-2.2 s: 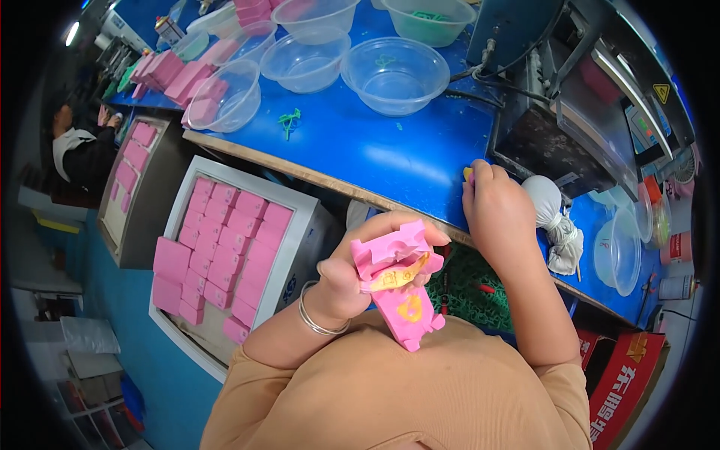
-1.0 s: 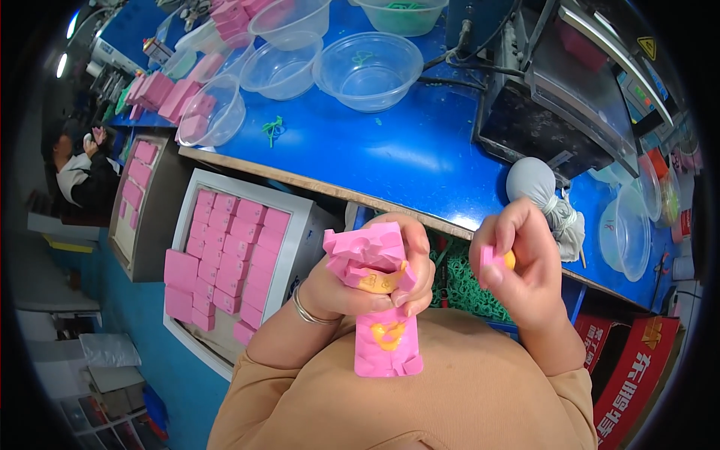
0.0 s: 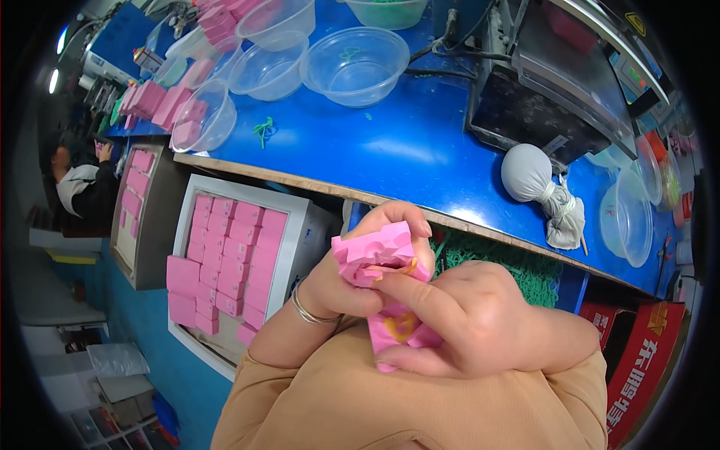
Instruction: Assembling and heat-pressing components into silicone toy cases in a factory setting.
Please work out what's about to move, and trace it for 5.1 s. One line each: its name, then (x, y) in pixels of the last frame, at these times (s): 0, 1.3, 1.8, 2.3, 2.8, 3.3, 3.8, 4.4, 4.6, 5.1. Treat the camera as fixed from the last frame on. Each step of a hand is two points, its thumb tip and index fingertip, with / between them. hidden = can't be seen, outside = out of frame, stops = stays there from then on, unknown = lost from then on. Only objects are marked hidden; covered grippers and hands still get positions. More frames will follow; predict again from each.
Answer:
pink silicone mold: (385, 287) (404, 276) (407, 281) (411, 283) (431, 284) (453, 273) (450, 293) (442, 292) (446, 294) (406, 264)
small pink and yellow mold insert: hidden (483, 226) (570, 190) (566, 188) (561, 193) (458, 269) hidden hidden hidden hidden
left hand: (394, 301)/(422, 228) (409, 270)/(416, 225) (417, 276)/(413, 242) (412, 278)/(421, 245) (428, 282)/(430, 244) (429, 270)/(443, 250) (444, 288)/(447, 254) (448, 280)/(433, 257) (452, 296)/(452, 262) (386, 234)/(426, 251)
right hand: (390, 353)/(385, 279) (504, 218)/(488, 207) (567, 207)/(586, 203) (559, 184)/(570, 176) (561, 189)/(563, 190) (498, 282)/(491, 260) (450, 255)/(477, 247) (441, 221)/(471, 232) (444, 214)/(459, 256) (531, 212)/(555, 185)

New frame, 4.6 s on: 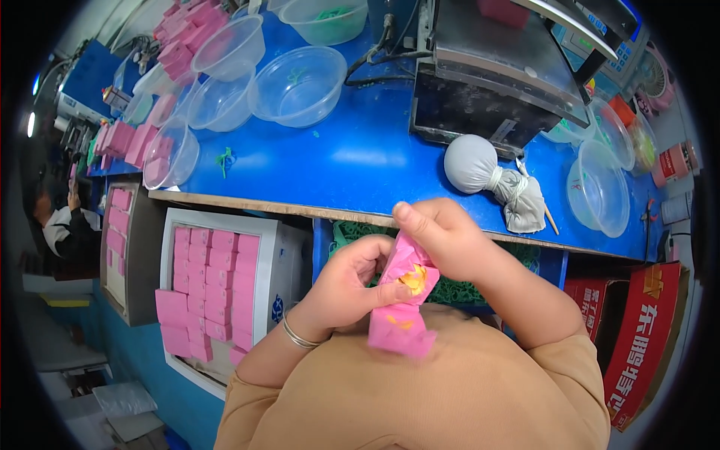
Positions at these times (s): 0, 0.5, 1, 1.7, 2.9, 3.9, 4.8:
pink silicone mold: (405, 295) (361, 272) (373, 273) (392, 290) (396, 288) (400, 276) (373, 234)
white cloth powder pouch: (489, 175) (483, 175) (448, 259) (495, 178) stops
left hand: (411, 296)/(408, 263) (334, 245)/(382, 256) (338, 219)/(394, 238) (361, 267)/(402, 231) (404, 278)/(397, 251) (371, 300)/(367, 308) (363, 228)/(374, 203)
right hand: (390, 218)/(416, 256) (490, 201)/(510, 170) (470, 252)/(477, 236) (415, 283)/(421, 232) (412, 280)/(412, 247) (420, 279)/(415, 238) (398, 290)/(391, 238)

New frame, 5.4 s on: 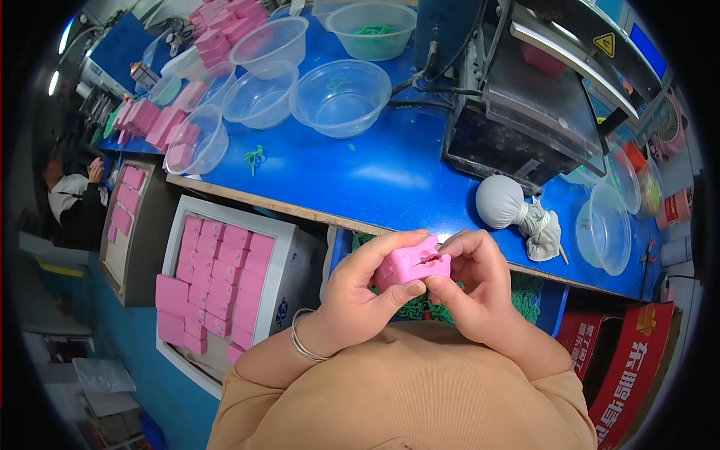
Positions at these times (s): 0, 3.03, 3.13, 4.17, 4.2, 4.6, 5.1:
pink silicone mold: (414, 264) (436, 244) (452, 252) (547, 63) (547, 63) (547, 63) hidden
pink silicone mold: (543, 60) (543, 60) (543, 60) (373, 189) (372, 189) (362, 217) (169, 329)
thin gray press plate: (538, 101) (481, 248) (486, 261) (550, 135) (547, 125) (534, 106) (537, 127)
left hand: (424, 290)/(421, 234) (430, 273)/(439, 235) (443, 278)/(470, 272) (381, 214)/(358, 181) (382, 214)/(359, 181) (375, 235)/(345, 193) (191, 330)/(161, 311)
right hand: (424, 283)/(443, 258) (474, 314)/(451, 274) (463, 325)/(439, 295) (614, 185)/(580, 149) (613, 170)/(584, 142) (602, 162)/(575, 169) (609, 157)/(593, 148)

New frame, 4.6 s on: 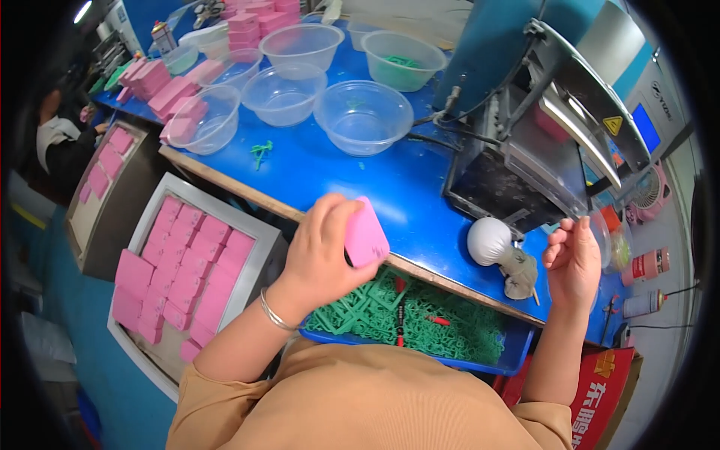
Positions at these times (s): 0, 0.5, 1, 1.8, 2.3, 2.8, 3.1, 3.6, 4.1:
pink silicone mold: (363, 233) (139, 302) (173, 324) hidden hidden hidden hidden hidden hidden
pink silicone mold: (190, 216) (190, 216) (190, 216) (187, 214) (374, 246) (426, 265) (437, 253) (412, 234) (432, 264)
small pink and yellow mold insert: hidden hidden hidden hidden hidden hidden (481, 255) (476, 217) (476, 217)
thin gray press plate: (544, 163) (536, 182) (536, 172) (544, 164) stops
left hand: (372, 253)/(358, 205) (151, 313)/(124, 285) (179, 330)/(173, 322) (202, 227)/(179, 206) (385, 282)/(379, 223) (439, 297)/(426, 263) (384, 251)/(382, 234) (393, 267)/(376, 224) (430, 309)/(416, 232)
right hand: (589, 219)/(563, 222) (593, 217)/(580, 207) (594, 216)/(581, 205) (596, 256)/(580, 256) (388, 304)/(393, 261) (418, 272)/(424, 277) (505, 233)/(488, 269) (448, 241)/(417, 253) (455, 251)/(415, 258)

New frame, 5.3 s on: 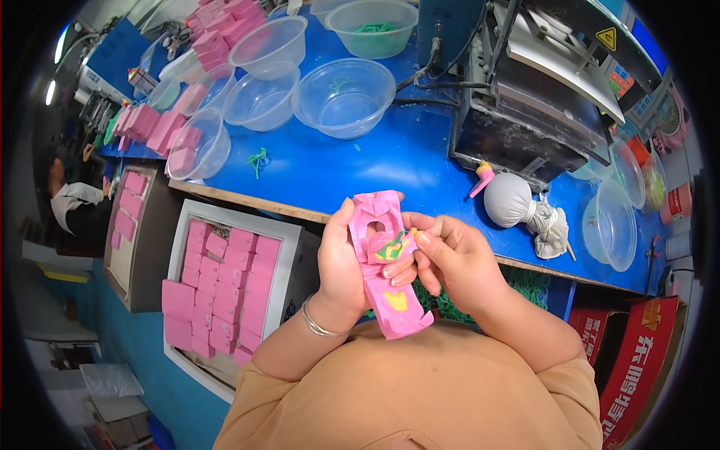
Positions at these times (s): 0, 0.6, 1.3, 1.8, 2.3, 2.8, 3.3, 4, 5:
pink silicone mold: (386, 264) (411, 244) (405, 258) (402, 259) (395, 253) (413, 303) (422, 300) (436, 302) (397, 302)
small green molded piece: (391, 247) (396, 253) (401, 260) (406, 262) (419, 266) (425, 239) (412, 256) (419, 289) (474, 237)
left hand: (346, 196)/(403, 201) (439, 274)/(418, 186) (373, 220)/(395, 192) (359, 216)/(395, 190) (368, 229)/(388, 187) (422, 276)/(437, 257) (428, 264)/(444, 249) (427, 278)/(451, 256) (393, 325)/(403, 289)
right hand: (420, 237)/(416, 243) (419, 274)/(428, 256) (416, 276)/(417, 261) (422, 265)/(424, 261) (435, 268)/(434, 252) (455, 256)/(442, 224) (443, 268)/(443, 241) (440, 265)/(442, 270) (495, 252)/(494, 244)

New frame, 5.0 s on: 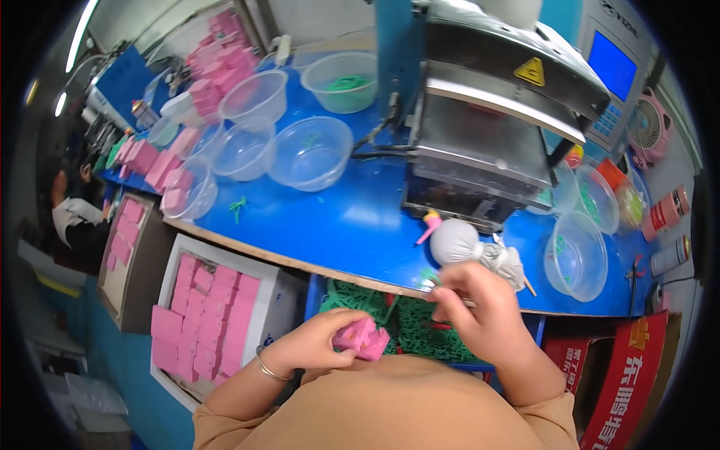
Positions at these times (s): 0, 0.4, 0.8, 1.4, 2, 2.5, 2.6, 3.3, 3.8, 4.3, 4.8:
pink silicone mold: (361, 337) (299, 324) (307, 292) (334, 305) (368, 326) (375, 312) (374, 310) (386, 344) (386, 319) (374, 337) (367, 340)
small pink and yellow mold insert: (430, 226) (430, 226) (430, 226) (430, 226) (430, 226) (418, 254) (400, 279) hidden hidden hidden hidden
white cloth powder pouch: (470, 250) (470, 250) (470, 250) (416, 294) (493, 244) (491, 259) stops
small green molded piece: (429, 278) (326, 151) stops
left hand: (358, 358)/(368, 326) (305, 340)/(308, 304) (288, 265)/(318, 256) (308, 244)/(351, 277) (377, 334)/(385, 304) (359, 309)/(363, 290) (358, 308)/(362, 287) (382, 337)/(387, 314) (378, 318)/(370, 300) (382, 330)/(385, 295) (367, 337)/(361, 315)
right hand: (439, 292)/(439, 284) (319, 188)/(324, 171) (333, 366)/(334, 342) (439, 313)/(443, 294) (511, 276)/(520, 246) (427, 262)/(428, 254) (421, 286)/(422, 273) (378, 313)/(403, 304) (382, 312)/(395, 299) (383, 328)/(383, 302) (382, 340)/(377, 307)

